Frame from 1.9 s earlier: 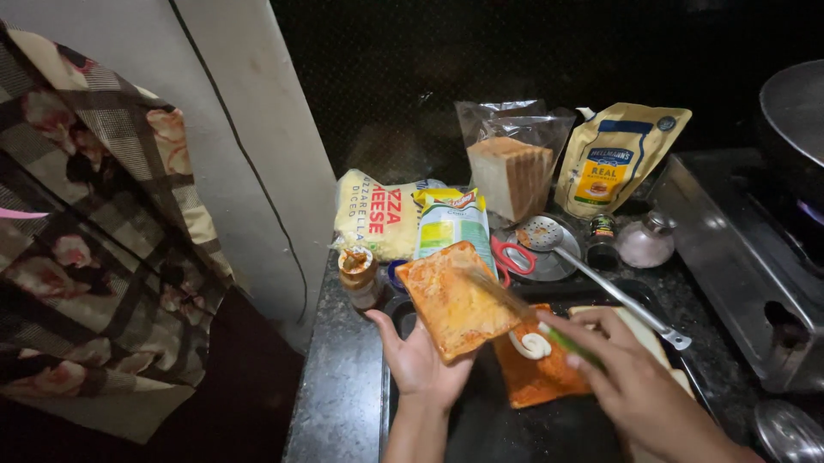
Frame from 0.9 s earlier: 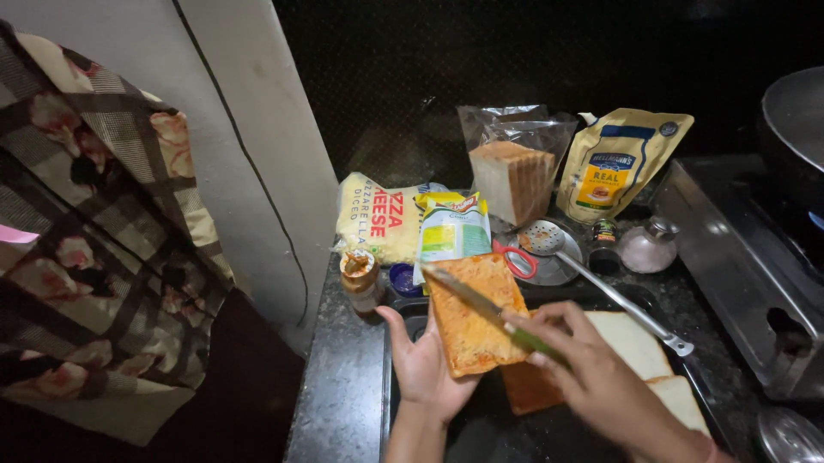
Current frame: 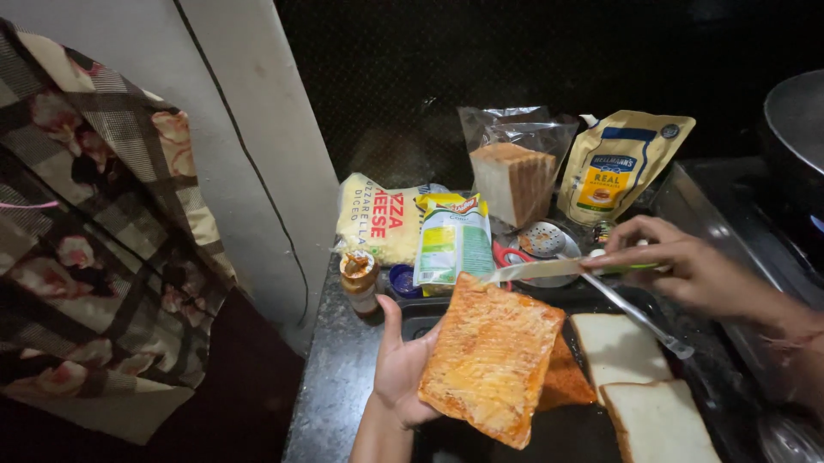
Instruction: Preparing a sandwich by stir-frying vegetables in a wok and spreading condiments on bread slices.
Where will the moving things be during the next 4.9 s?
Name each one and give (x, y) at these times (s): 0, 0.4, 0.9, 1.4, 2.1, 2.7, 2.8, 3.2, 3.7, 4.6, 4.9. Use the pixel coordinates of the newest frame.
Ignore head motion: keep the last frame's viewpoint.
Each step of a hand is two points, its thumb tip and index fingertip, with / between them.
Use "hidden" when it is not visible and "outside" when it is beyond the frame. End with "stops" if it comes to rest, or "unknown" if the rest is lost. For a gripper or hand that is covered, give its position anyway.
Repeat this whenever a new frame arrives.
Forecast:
bread slice with pale orange spread: (492, 359) (491, 353) (498, 361) (489, 341) (450, 309) (425, 307) (424, 306) (436, 309) (433, 309) (464, 319) (471, 332)
green-handled knife: (566, 268) (561, 273) (551, 293) (544, 313) (543, 327) (536, 366) (539, 367) (528, 357) (568, 335) (562, 318) (562, 303)
left hand: (374, 297)/(483, 295) (377, 297)/(483, 296) (385, 297)/(490, 298) (375, 301)/(476, 289) (350, 320)/(425, 281) (339, 334)/(409, 285) (339, 333)/(408, 284) (349, 331)/(419, 287) (344, 330)/(416, 284) (361, 317)/(455, 292) (361, 318)/(462, 297)
right hand: (645, 286)/(591, 265) (652, 293)/(592, 272) (634, 296)/(568, 282) (612, 317)/(561, 305) (592, 370)/(551, 331) (594, 410)/(553, 369) (587, 406)/(554, 371) (576, 386)/(551, 357) (609, 367)/(584, 332) (604, 342)/(580, 316) (612, 327)/(590, 303)

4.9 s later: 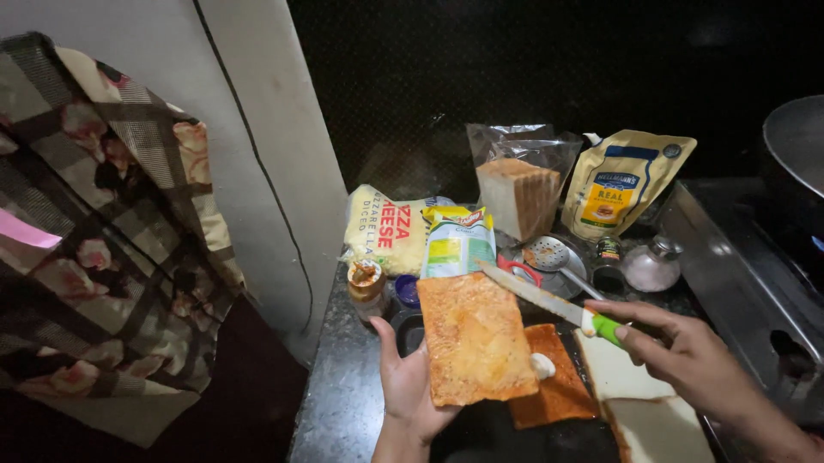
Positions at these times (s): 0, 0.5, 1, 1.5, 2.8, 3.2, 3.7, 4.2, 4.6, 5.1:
bread slice with pale orange spread: (476, 338) (475, 342) (456, 328) (447, 320) (436, 317) (443, 333) (446, 366) (441, 372) stops
bread slice with red sauce and mayonnaise: (552, 378) (552, 378) (552, 378) (552, 378) (552, 378) (552, 378) (552, 378) (552, 378) (552, 378) (570, 380)
green-handled knife: (566, 311) (582, 308) (540, 358) (536, 347) (511, 378) (539, 363) (580, 330) (588, 322) (587, 325) (568, 319)
left hand: (368, 322)/(468, 303) (368, 322)/(467, 305) (359, 326)/(448, 303) (353, 328)/(433, 293) (347, 330)/(411, 288) (364, 327)/(419, 296) (383, 320)/(429, 327) (480, 333)/(480, 355) (487, 342)/(493, 339) (469, 331)/(487, 341)
right hand: (616, 335)/(594, 312) (631, 332)/(615, 312) (590, 392)/(554, 349) (578, 404)/(548, 361) (552, 425)/(526, 380) (567, 407)/(552, 368) (613, 365)/(603, 338) (618, 373)/(613, 338) (593, 367)/(581, 368) (583, 352)/(567, 347)

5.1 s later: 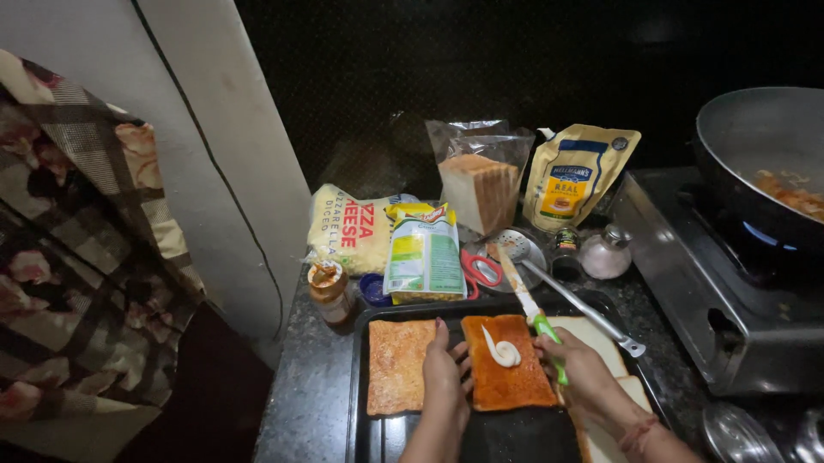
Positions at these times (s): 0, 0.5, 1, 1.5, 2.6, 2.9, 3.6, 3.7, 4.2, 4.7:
bread slice with red sauce and mayonnaise: (507, 361) (504, 361) (489, 308) (479, 296) (330, 324) (339, 322) (430, 313) (437, 316) (452, 324) (456, 332)
green-handled knife: (530, 306) (546, 303) (568, 277) (523, 333) (452, 357) (473, 374) (493, 340) (501, 309) (514, 302) (509, 288)
left hand: (436, 324)/(455, 333) (446, 329)/(482, 332) (396, 312)/(472, 285) (383, 301)/(462, 264) (236, 363)/(309, 310) (249, 352)/(328, 306) (342, 314)/(425, 282) (346, 314)/(431, 285) (359, 308)/(456, 290) (364, 305)/(468, 294)
right hand: (545, 337)/(530, 334) (565, 329)/(545, 324) (595, 324)/(570, 305) (568, 372)/(549, 322) (487, 381)/(467, 347) (513, 395)/(491, 378) (541, 360)/(513, 338) (545, 339)/(520, 319) (548, 326)/(525, 297) (544, 314)/(524, 282)

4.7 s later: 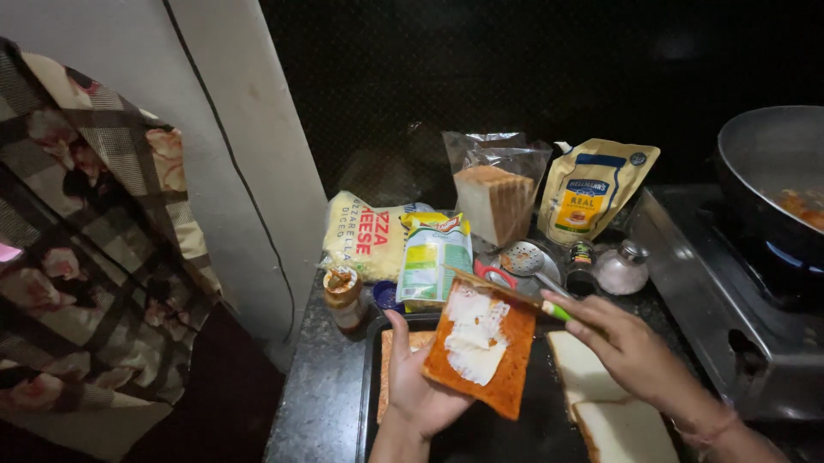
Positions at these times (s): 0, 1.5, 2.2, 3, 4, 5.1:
bread slice with red sauce and mayonnaise: (479, 345) (466, 335) (454, 326) (445, 321) (454, 323) (476, 339)
green-handled knife: (528, 301) (544, 324) (533, 345) (547, 372) (551, 338) (547, 330)
left hand: (382, 313)/(486, 306) (369, 323)/(463, 301) (355, 330)/(443, 295) (345, 332)/(427, 298) (350, 328)/(441, 295) (368, 321)/(478, 302)
right hand: (563, 330)/(542, 295) (581, 351)/(560, 315) (578, 382)/(551, 339) (596, 398)/(565, 360) (596, 380)/(571, 342) (595, 350)/(574, 310)

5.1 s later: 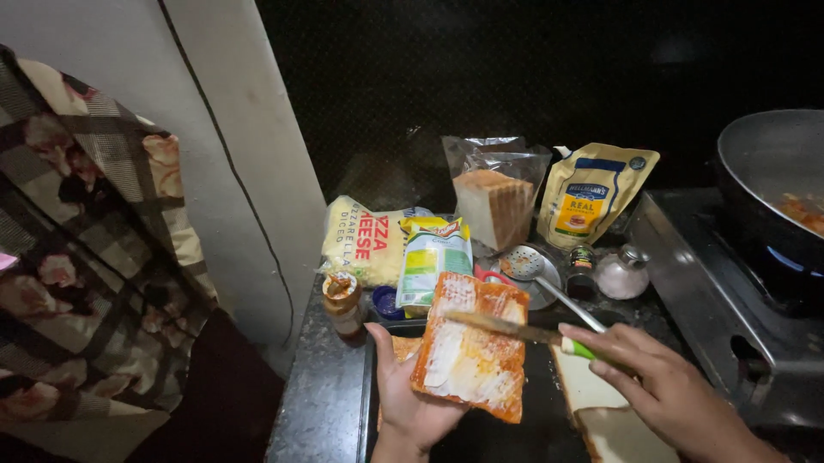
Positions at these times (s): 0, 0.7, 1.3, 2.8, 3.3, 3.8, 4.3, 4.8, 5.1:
green-handled knife: (543, 336) (561, 316) (550, 316) (539, 331) (503, 371) (499, 377) (535, 347) (537, 309) (538, 322)
left hand: (365, 327)/(474, 308) (359, 329)/(469, 309) (355, 326)/(463, 306) (362, 324)/(465, 293) (373, 333)/(467, 301) (373, 335)/(466, 307) (378, 332)/(476, 311) stops
right hand: (591, 356)/(570, 316) (601, 355)/(589, 311) (596, 356)/(581, 317) (584, 375)/(564, 338) (544, 402)/(523, 357) (546, 405)/(516, 361) (581, 369)/(553, 326) (575, 341)/(554, 295) (574, 347)/(553, 309)

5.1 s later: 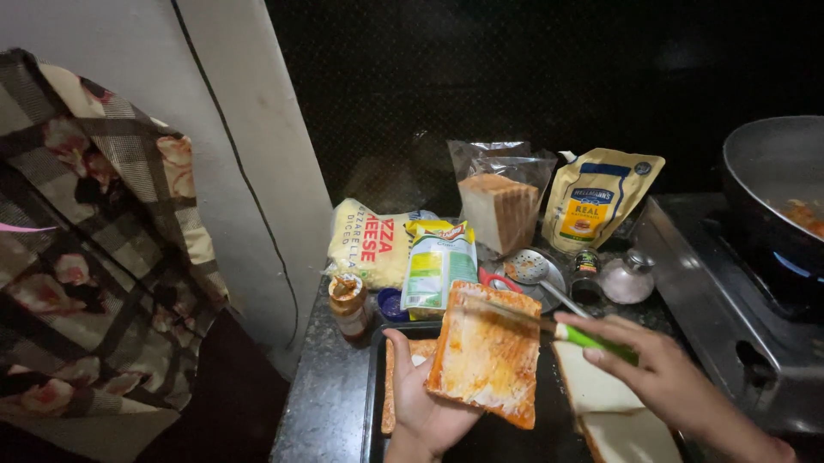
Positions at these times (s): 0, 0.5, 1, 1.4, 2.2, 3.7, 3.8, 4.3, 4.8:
bread slice with red sauce and mayonnaise: (487, 351) (487, 352) (484, 351) (475, 343) (455, 329) (448, 319) (448, 320) (461, 321) (477, 339)
green-handled knife: (545, 327) (538, 320) (527, 348) (545, 339) (532, 370) (492, 367) (491, 381) (529, 371) (530, 321)
left hand: (381, 333)/(487, 318) (383, 331)/(490, 320) (383, 333)/(486, 319) (373, 332)/(472, 313) (355, 337)/(444, 304) (364, 341)/(424, 292) (362, 343)/(421, 296) (362, 335)/(448, 293) (371, 325)/(470, 303)
right hand: (581, 352)/(560, 314) (572, 352)/(552, 315) (560, 368)/(535, 326) (585, 370)/(566, 333) (578, 404)/(546, 367) (530, 411)/(513, 373) (530, 421)/(511, 377) (558, 395)/(534, 360) (562, 357)/(541, 322)

